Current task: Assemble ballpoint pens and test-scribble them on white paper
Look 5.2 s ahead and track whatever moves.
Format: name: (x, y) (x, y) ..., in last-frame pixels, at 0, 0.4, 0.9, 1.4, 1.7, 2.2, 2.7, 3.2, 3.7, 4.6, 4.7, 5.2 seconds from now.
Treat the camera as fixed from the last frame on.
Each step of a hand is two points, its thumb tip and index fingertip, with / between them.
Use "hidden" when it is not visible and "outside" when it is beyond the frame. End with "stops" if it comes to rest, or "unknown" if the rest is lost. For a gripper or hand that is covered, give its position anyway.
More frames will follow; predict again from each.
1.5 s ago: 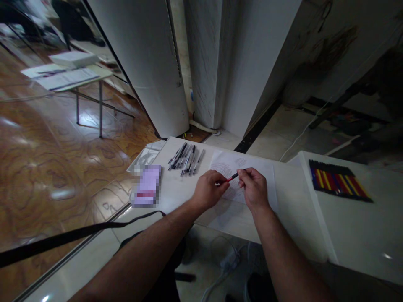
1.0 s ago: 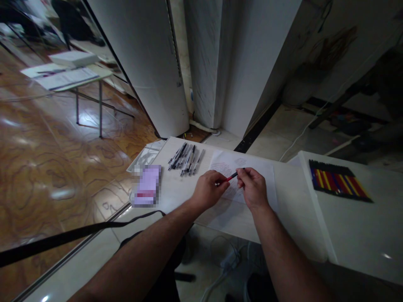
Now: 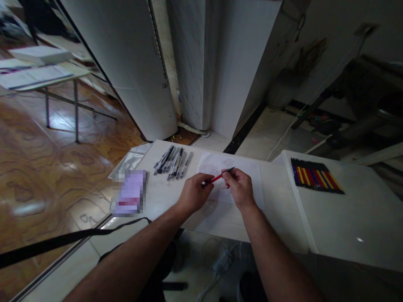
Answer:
red ballpoint pen with black grip: (219, 177) (219, 176) (220, 177) (227, 175) (230, 179) (230, 176) (233, 181) stops
left hand: (211, 184)/(214, 179) (212, 184)/(215, 180) (213, 184)/(216, 180) (202, 187)/(208, 181) (202, 189)/(207, 185) stops
right hand: (224, 172)/(222, 172) (225, 172)/(224, 171) (223, 173)/(223, 170) (232, 169)/(233, 167) (233, 170)/(243, 160) (222, 178)/(221, 173) (219, 183)/(220, 181) stops

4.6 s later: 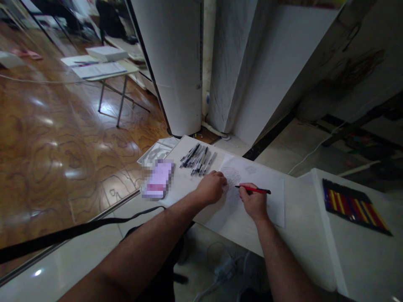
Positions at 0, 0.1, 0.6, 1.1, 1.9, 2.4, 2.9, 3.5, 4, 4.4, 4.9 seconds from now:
red ballpoint pen with black grip: (253, 190) (254, 189) (254, 189) (254, 189) (251, 190) (254, 189) (254, 189) (254, 190) (257, 188) (249, 188) (246, 182)
left hand: (222, 190)/(227, 187) (222, 190)/(226, 187) (222, 190)/(226, 187) (221, 190)/(226, 187) (222, 190)/(226, 187) (221, 190)/(226, 187) (221, 190)/(226, 187) (222, 191)/(226, 187) (221, 190)/(227, 187) (229, 186)/(231, 186) (236, 192)/(237, 193)
right hand: (241, 187)/(240, 185) (242, 187)/(241, 185) (242, 187)/(240, 185) (242, 186)/(241, 185) (240, 188)/(238, 187) (243, 186)/(242, 184) (243, 186)/(241, 184) (242, 186)/(241, 185) (246, 183)/(245, 180) (252, 183)/(249, 172) (251, 180)/(249, 174)

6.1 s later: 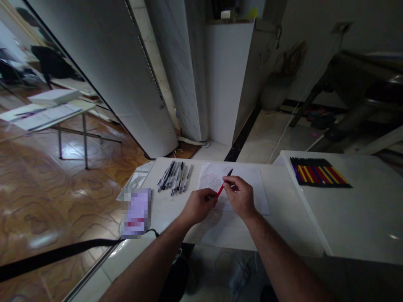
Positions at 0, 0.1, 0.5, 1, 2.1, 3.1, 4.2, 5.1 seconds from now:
red ballpoint pen with black grip: (222, 187) (221, 188) (221, 186) (220, 184) (220, 183) (260, 174) (342, 171) (344, 173)
left hand: (216, 200)/(219, 199) (215, 200)/(218, 198) (216, 199)/(218, 198) (215, 195)/(215, 196) (218, 196)/(215, 196) (233, 196)/(231, 196) (239, 195)/(234, 196) (238, 195)/(234, 197)
right hand: (226, 183)/(222, 179) (225, 184)/(222, 179) (224, 184)/(225, 184) (220, 188)/(223, 186) (216, 195)/(218, 192) (259, 183)/(259, 183) (344, 175)/(346, 175) (352, 176)/(351, 175)

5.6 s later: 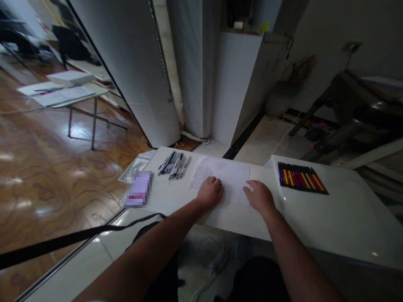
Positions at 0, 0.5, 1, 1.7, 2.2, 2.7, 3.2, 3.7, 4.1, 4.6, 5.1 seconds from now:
black pen barrel: hidden hidden hidden hidden hidden (161, 165) (173, 165) (209, 187) (207, 192) (200, 198) (198, 208)
black pen grip section: hidden hidden hidden hidden hidden hidden (177, 154) (221, 174) (218, 182) (206, 190) (209, 192)
left hand: (221, 188)/(220, 187) (202, 191)/(202, 189) (164, 172)/(166, 171) (165, 174)/(166, 171) (165, 176)/(164, 173) (165, 176)/(164, 173) (169, 173)/(171, 170) (202, 194)/(205, 192) (206, 198)/(206, 195) (204, 205)/(202, 200) (209, 199)/(207, 199)
right hand: (246, 186)/(247, 182) (234, 198)/(237, 192) (235, 199)/(237, 192) (235, 199)/(237, 192) (235, 199)/(237, 192) (235, 199)/(238, 192) (235, 199)/(237, 192) (230, 177)/(230, 177) (218, 175)/(223, 177) (203, 185)/(210, 184) (205, 185)/(210, 188)

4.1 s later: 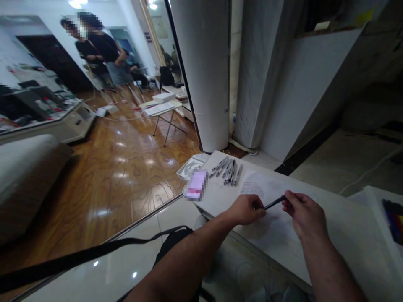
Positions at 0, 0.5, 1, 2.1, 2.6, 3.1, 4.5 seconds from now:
black pen barrel: (266, 207) (257, 211) (254, 221) (253, 215) (253, 214) (251, 213) (252, 209)
black pen grip section: (281, 199) (265, 204) (269, 207) (268, 201) (268, 201) (267, 198) (267, 196)
left hand: (264, 213)/(263, 210) (262, 220)/(258, 214) (269, 216)/(265, 214) (267, 213)/(261, 205) (264, 206)/(263, 210) (264, 207)/(260, 204) (264, 205)/(259, 201)
right hand: (283, 191)/(288, 194) (265, 197)/(270, 199) (268, 199)/(272, 204) (270, 194)/(274, 198) (270, 194)/(273, 197) (271, 192)/(273, 194) (271, 192)/(274, 193)

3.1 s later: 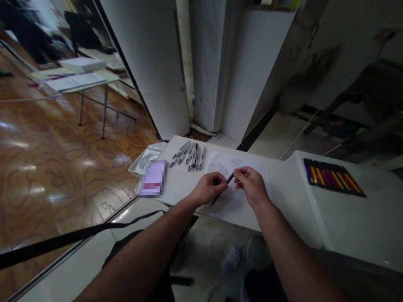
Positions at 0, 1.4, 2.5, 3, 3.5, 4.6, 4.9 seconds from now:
black pen barrel: (218, 195) (218, 191) (221, 184) (221, 184) (220, 182) (214, 190) (213, 192)
black pen grip section: (231, 177) (231, 175) (233, 176) (238, 171) (242, 169) (233, 179) (232, 178)
thin pen ink refill: hidden hidden hidden hidden (230, 175) (222, 170) (222, 169)
left hand: (229, 186)/(225, 184) (229, 184)/(224, 181) (228, 182)/(225, 183) (227, 183)/(225, 181) (226, 182)/(228, 180) (219, 178)/(221, 176) (218, 179)/(221, 177)
right hand: (234, 170)/(236, 172) (234, 170)/(236, 171) (234, 172)/(235, 168) (235, 171)/(238, 172) (241, 167)/(242, 168) (231, 182)/(232, 178) (230, 179)/(231, 176)

